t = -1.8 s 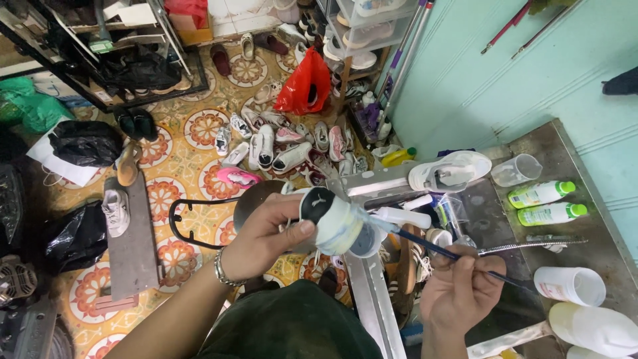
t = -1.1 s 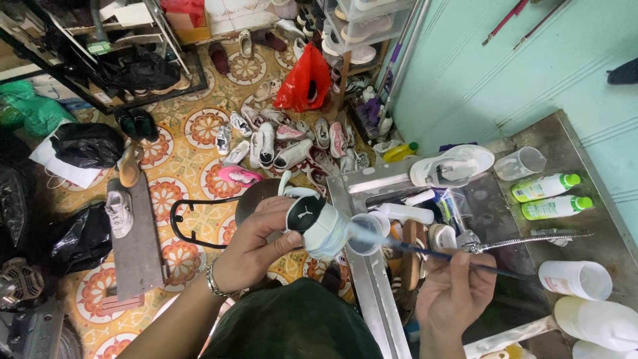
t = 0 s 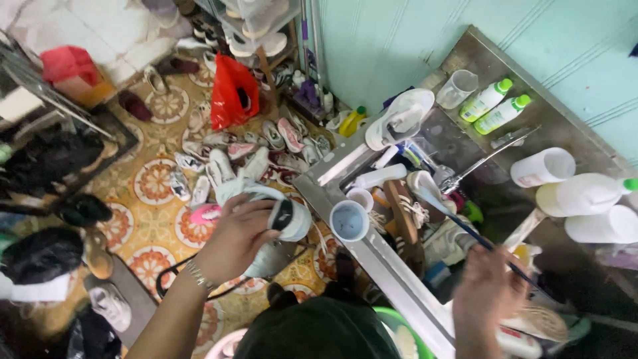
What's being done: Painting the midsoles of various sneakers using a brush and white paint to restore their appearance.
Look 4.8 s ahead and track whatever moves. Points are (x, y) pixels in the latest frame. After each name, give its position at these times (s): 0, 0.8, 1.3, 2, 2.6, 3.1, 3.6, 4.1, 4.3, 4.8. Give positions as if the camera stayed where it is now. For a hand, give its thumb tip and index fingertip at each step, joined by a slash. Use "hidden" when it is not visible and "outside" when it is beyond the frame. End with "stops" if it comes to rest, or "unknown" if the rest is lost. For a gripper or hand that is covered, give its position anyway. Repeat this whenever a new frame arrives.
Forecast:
white sneaker with black heel tab: (265, 207) (309, 150) (313, 154) (321, 161) (317, 148) stops
white sneaker with black stripe and yellowed sole: hidden outside outside (527, 350) (373, 249) (263, 207) (216, 235) (242, 228) (272, 225) (331, 228)
long blue paintbrush: (483, 242) outside outside outside (371, 310) (424, 229) (381, 212) (391, 205) (410, 200) (424, 208)
left hand: (279, 233)/(284, 227) (291, 173)/(300, 177) unknown
right hand: (501, 248)/(498, 262) outside outside outside (387, 320)/(384, 303) (412, 229)/(398, 215) (368, 210)/(369, 210) (388, 203)/(389, 204) (416, 194)/(416, 197) (438, 206)/(437, 202)

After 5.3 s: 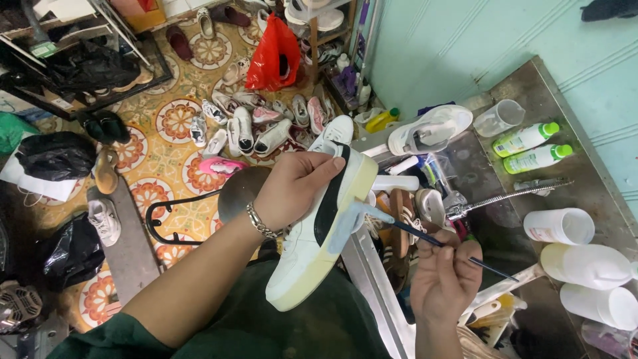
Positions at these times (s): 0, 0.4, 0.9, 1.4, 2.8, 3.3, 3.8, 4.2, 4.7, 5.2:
white sneaker with black stripe and yellowed sole: (321, 225) (323, 221) (324, 221) (323, 222) (318, 236) (315, 236) (308, 237) (280, 202) (252, 201) (300, 210)
long blue paintbrush: (434, 241) (425, 250) (411, 273) (428, 262) (427, 277) (456, 249) (426, 260) (407, 225) (381, 219) (428, 224)
left hand: (341, 159)/(317, 188) (342, 152)/(317, 182) (343, 152)/(323, 182) (342, 150)/(332, 183) (354, 180)/(318, 200) (348, 184)/(314, 203) (341, 189)/(304, 203) (283, 167)/(286, 184) (241, 171)/(240, 191) (323, 171)/(294, 187)
right hand: (443, 252)/(452, 259) (440, 260)/(450, 269) (429, 275)/(442, 280) (438, 272)/(449, 278) (443, 279)/(451, 287) (470, 257)/(476, 258) (446, 257)/(452, 258) (399, 218)/(394, 227) (368, 214)/(371, 217) (446, 230)/(447, 233)

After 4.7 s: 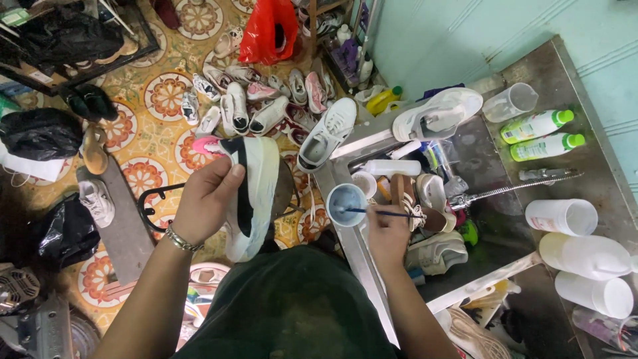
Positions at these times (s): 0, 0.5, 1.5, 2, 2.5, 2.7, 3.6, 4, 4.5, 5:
white sneaker with black stripe and yellowed sole: (249, 197) (301, 212) (312, 234) (310, 237) (312, 237) (316, 236) (259, 213) (272, 218) (297, 226) (301, 229)
long blue paintbrush: (384, 212) (435, 224) (457, 255) (447, 257) (451, 244) (448, 241) (364, 215) (403, 217) (409, 234) (407, 263)
left hand: (237, 166)/(236, 187) (326, 169)/(294, 187) (346, 181)/(313, 203) (339, 182)/(303, 201) (337, 195)/(300, 211) (333, 203)/(301, 219) (250, 200)/(262, 210) (267, 211)/(268, 225) (293, 220)/(275, 245) (295, 222)/(283, 245)
right hand: (370, 206)/(373, 210) (454, 231)/(456, 235) (461, 260)/(470, 268) (456, 263)/(467, 269) (460, 248)/(468, 256) (457, 246)/(463, 252) (356, 208)/(355, 208) (402, 213)/(404, 217) (415, 238)/(425, 241) (423, 261)/(431, 262)

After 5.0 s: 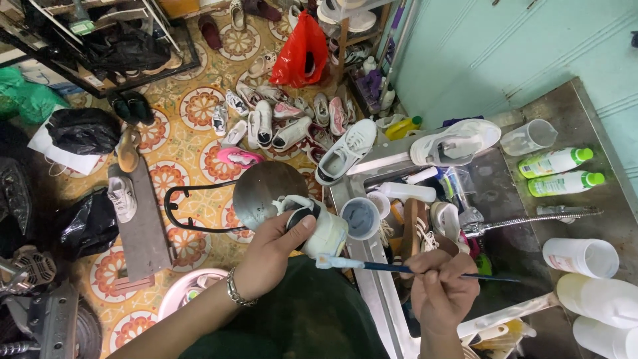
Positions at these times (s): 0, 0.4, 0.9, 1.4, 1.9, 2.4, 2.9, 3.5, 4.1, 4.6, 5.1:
white sneaker with black stripe and yellowed sole: (316, 227) (315, 228) (320, 226) (319, 216) (297, 213) (315, 203) (331, 203) (324, 204) (327, 211) (326, 210) (326, 217)
long blue paintbrush: (417, 270) (419, 269) (431, 249) (441, 237) (386, 235) (437, 239) (415, 266) (420, 259) (428, 244) (420, 261) (450, 236)
left hand: (312, 219)/(297, 241) (309, 223)/(296, 244) (311, 234)/(310, 243) (301, 240)/(307, 242) (279, 223)/(283, 208) (302, 222)/(300, 239) (312, 225)/(303, 248) (306, 225)/(303, 247) (295, 235)/(283, 254) (292, 235)/(277, 256) (295, 242)/(272, 260)
right hand: (432, 269)/(441, 271) (438, 267)/(445, 265) (445, 247)/(446, 249) (450, 235)/(453, 238) (374, 226)/(374, 230) (446, 241)/(450, 240) (428, 266)/(435, 267) (427, 261)/(437, 265) (440, 253)/(445, 256) (435, 261)/(444, 264) (461, 240)/(466, 245)

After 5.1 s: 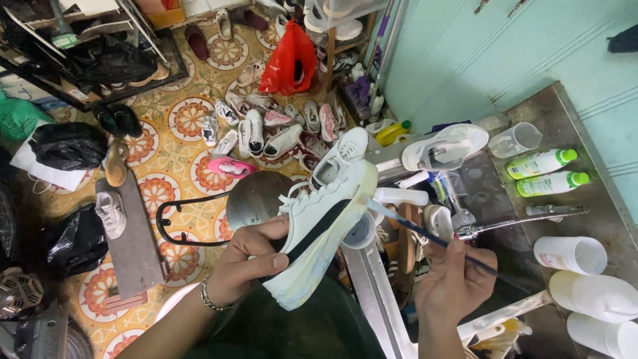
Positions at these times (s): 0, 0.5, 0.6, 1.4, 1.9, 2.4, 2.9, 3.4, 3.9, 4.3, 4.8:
white sneaker with black stripe and yellowed sole: (321, 232) (302, 221) (295, 219) (297, 211) (317, 235) (321, 245) (315, 249) (315, 253) (316, 252) (310, 250) (270, 206)
long blue paintbrush: (444, 244) (449, 249) (409, 236) (421, 241) (446, 244) (455, 270) (448, 275) (456, 278) (456, 271) (456, 255) (381, 237)
left hand: (290, 260)/(268, 278) (279, 239)/(255, 258) (280, 239)/(254, 245) (282, 218)/(281, 204) (304, 233)/(308, 218) (305, 246)/(309, 230) (300, 247)/(305, 230) (296, 248)/(302, 235) (292, 255)/(296, 239) (283, 262)/(288, 250) (252, 232)/(242, 198)
right hand: (455, 249)/(459, 252) (434, 233)/(437, 240) (405, 230)/(407, 235) (422, 236)/(425, 241) (456, 252)/(465, 255) (460, 271)/(471, 278) (453, 281)/(465, 287) (466, 279)/(476, 286) (467, 277)/(473, 283) (466, 251)/(465, 256) (366, 230)/(369, 233)

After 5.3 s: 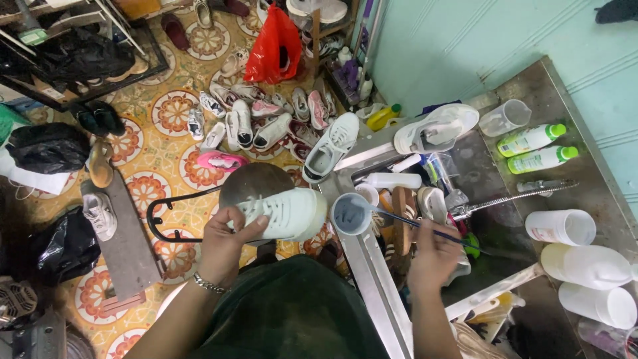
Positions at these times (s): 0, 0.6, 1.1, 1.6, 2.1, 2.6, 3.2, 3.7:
white sneaker with black stripe and yellowed sole: (279, 214) (315, 228) (318, 232) (317, 251) (311, 246) (223, 200) (105, 318) outside
long blue paintbrush: (424, 227) (444, 252) (448, 274) (435, 248) (426, 257) (463, 198) (352, 183) (345, 190)
plastic cup of pale blue paint: (351, 213) (351, 213) (351, 213) (351, 213) (351, 213) (351, 213) (326, 214) (298, 219)
left hand: (262, 217)/(235, 230) (296, 231)/(262, 235) (296, 236)/(263, 238) (290, 258)/(255, 253) (285, 255)/(251, 253) (210, 215)/(202, 205) (91, 335)/(77, 329) outside
right hand: (423, 222)/(425, 226) (461, 257)/(472, 262) (470, 271)/(483, 277) (460, 253)/(469, 257) (450, 246)/(456, 252) (450, 188)/(443, 181) (347, 195)/(352, 187) (339, 195)/(344, 195)

